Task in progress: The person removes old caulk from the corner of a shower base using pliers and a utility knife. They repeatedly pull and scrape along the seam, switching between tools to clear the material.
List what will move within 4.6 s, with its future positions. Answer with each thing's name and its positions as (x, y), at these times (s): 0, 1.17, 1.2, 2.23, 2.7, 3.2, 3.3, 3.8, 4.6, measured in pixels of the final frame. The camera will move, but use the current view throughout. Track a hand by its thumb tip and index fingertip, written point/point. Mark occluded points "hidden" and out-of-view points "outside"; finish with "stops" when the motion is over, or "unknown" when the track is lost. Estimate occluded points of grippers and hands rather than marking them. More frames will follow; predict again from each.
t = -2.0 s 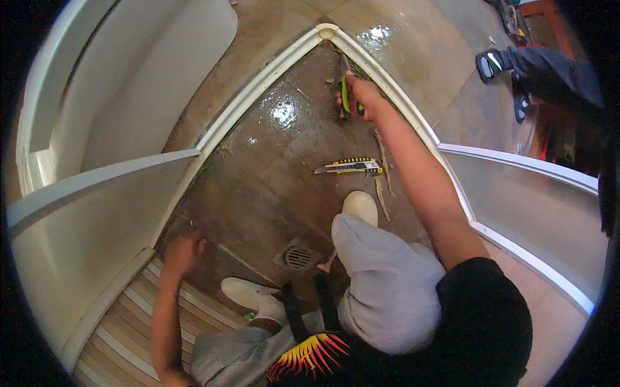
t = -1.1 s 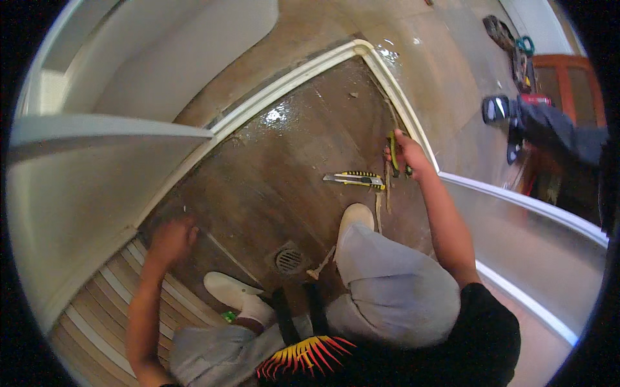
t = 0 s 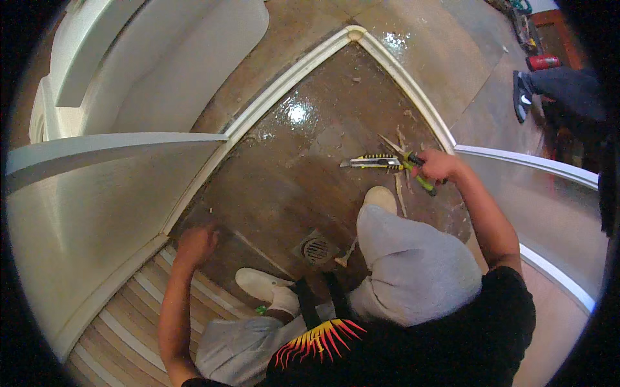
green and black needle-nose pliers: (409, 163) (363, 68) (365, 67) (359, 58) (360, 62) (353, 83) (354, 80) (330, 86) (339, 80)
left hand: (210, 241)/(209, 232) (179, 290)/(173, 269) (183, 295)/(176, 272) (189, 316)/(180, 295) (190, 320)/(181, 299) (192, 319)/(188, 299) (192, 316)/(189, 298) (196, 300)/(189, 283) (206, 265)/(201, 246)
right hand: (421, 182)/(410, 179) (370, 83)/(363, 75) (374, 84)/(368, 75) (368, 70)/(370, 61) (363, 72)/(367, 68) (350, 93)/(364, 92) (350, 91)/(356, 94) (334, 92)/(315, 91) (342, 65)/(334, 79)

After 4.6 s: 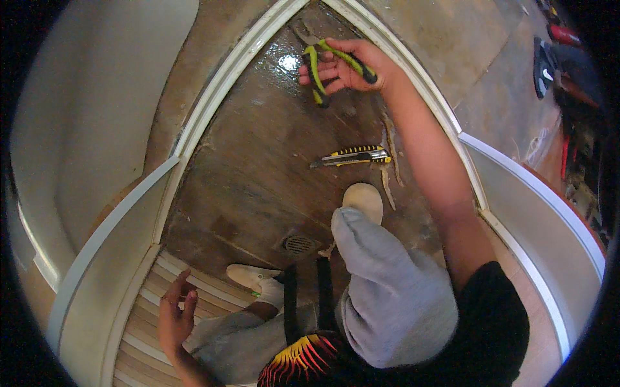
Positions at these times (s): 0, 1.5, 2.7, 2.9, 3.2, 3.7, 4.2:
green and black needle-nose pliers: (325, 60) (193, 238) (201, 231) (200, 215) (195, 243) stops
left hand: (194, 293)/(186, 273) (219, 345)/(198, 325) (226, 362)/(213, 342) (211, 358)/(200, 337) (186, 282)/(182, 275) (199, 254)/(206, 244) (197, 254)/(199, 247)
right hand: (329, 38)/(317, 59) (195, 242)/(195, 242) (193, 233)/(204, 231) (194, 220)/(205, 219) (185, 241)/(199, 245) (187, 231)/(196, 239) (184, 238)/(201, 225)

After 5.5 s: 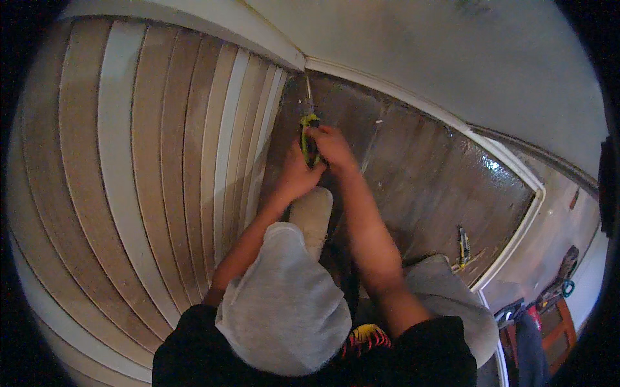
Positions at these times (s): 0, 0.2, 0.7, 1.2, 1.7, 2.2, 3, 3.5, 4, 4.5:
green and black needle-nose pliers: (310, 128) (317, 129) (337, 116) (335, 115) (341, 113) (345, 114) (329, 125) (336, 116) (348, 110) (327, 113)
left hand: (318, 154)/(303, 137) (310, 142)/(310, 144) (321, 133)/(326, 144) (322, 129)/(327, 143) (334, 122)/(344, 138) (344, 116)/(352, 132) (322, 126)/(333, 132) (358, 138)/(350, 132) (382, 128)/(364, 129) (346, 151)/(331, 139)
right hand: (309, 126)/(311, 134) (318, 129)/(314, 138) (340, 117)/(347, 131) (336, 115)/(340, 128) (340, 103)/(338, 116) (339, 93)/(339, 112) (328, 105)/(328, 123) (333, 95)/(335, 113) (334, 90)/(336, 103) (327, 97)/(313, 108)

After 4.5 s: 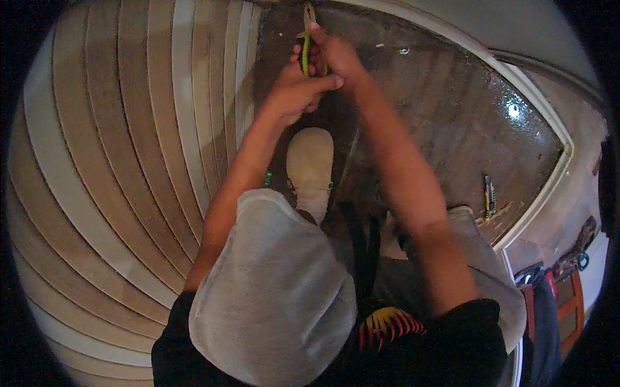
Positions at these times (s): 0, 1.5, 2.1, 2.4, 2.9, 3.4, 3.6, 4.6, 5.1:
green and black needle-nose pliers: (309, 43) (295, 53) (291, 53) (292, 51) (296, 50) (322, 63) (300, 66) (304, 51) (323, 43)
left hand: (338, 83)/(318, 71) (312, 92)/(300, 87) (280, 86)/(300, 97) (278, 70)/(301, 88) (303, 86)/(284, 72) (311, 98)/(298, 90) (312, 98)/(296, 88) (286, 68)/(291, 62) (320, 64)/(327, 70)
right hand: (308, 26)/(295, 42) (288, 41)/(286, 54) (278, 40)/(279, 43) (285, 40)/(283, 43) (283, 47)/(285, 55) (306, 62)/(302, 63) (286, 69)/(293, 71) (297, 40)/(292, 53) (313, 35)/(302, 49)

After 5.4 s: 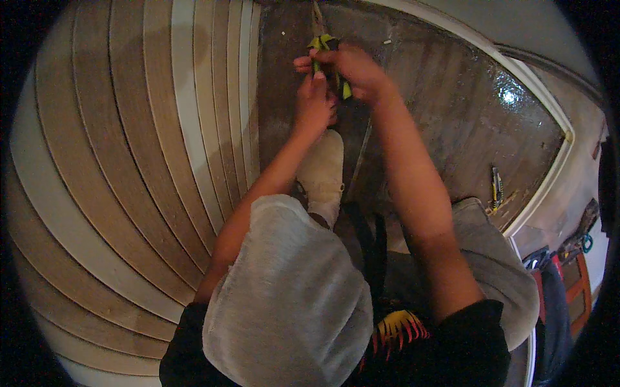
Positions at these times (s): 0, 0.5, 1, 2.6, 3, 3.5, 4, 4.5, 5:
green and black needle-nose pliers: (325, 52) (319, 53) (310, 48) (322, 57) (324, 52) (323, 47) (322, 52) (341, 56) (367, 37)
left hand: (319, 71)/(327, 84) (302, 73)/(309, 84) (291, 70)/(299, 79) (303, 72)/(310, 90) (301, 67)/(307, 86) (303, 57)/(301, 83) (306, 59)/(305, 85) (326, 64)/(340, 85) (343, 62)/(367, 84)
right hand: (311, 50)/(305, 59) (309, 65)/(296, 54) (300, 61)/(290, 47) (310, 59)/(304, 59) (319, 48)/(313, 55) (321, 31)/(302, 40) (312, 37)/(303, 42) (315, 42)/(325, 55) (340, 40)/(361, 38)

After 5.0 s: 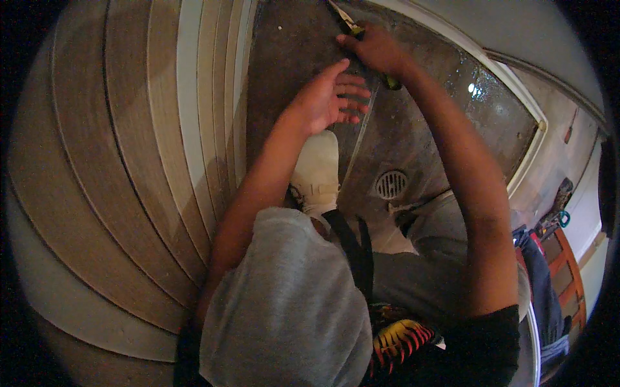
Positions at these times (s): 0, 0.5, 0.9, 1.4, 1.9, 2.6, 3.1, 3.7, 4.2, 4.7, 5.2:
green and black needle-nose pliers: (360, 37) (360, 37) (332, 45) (316, 48) (352, 55) (387, 135) (388, 141) stops
yellow and black utility knife: (478, 178) (478, 178) (478, 178) (478, 178) (478, 178) (475, 167) (450, 90) (434, 54) (353, 7) (325, 4) (318, 1)
left hand: (344, 60)/(363, 83) (342, 67)/(363, 88) (344, 94)/(344, 85) (336, 91)/(324, 58) (354, 106)/(351, 81) (361, 145)/(365, 113) outside (417, 310)/(418, 288) (411, 329)/(408, 315) (438, 329)/(439, 320) (412, 343)/(412, 335)
right hand: (337, 38)/(354, 37) (337, 37)/(355, 27) (311, 32)/(318, 46) (317, 25)/(310, 39) (342, 55)/(336, 47) (477, 181)/(482, 163) (456, 103)/(449, 79) (435, 56)/(425, 27) (385, 21)/(342, 5) (351, 8)/outside outside

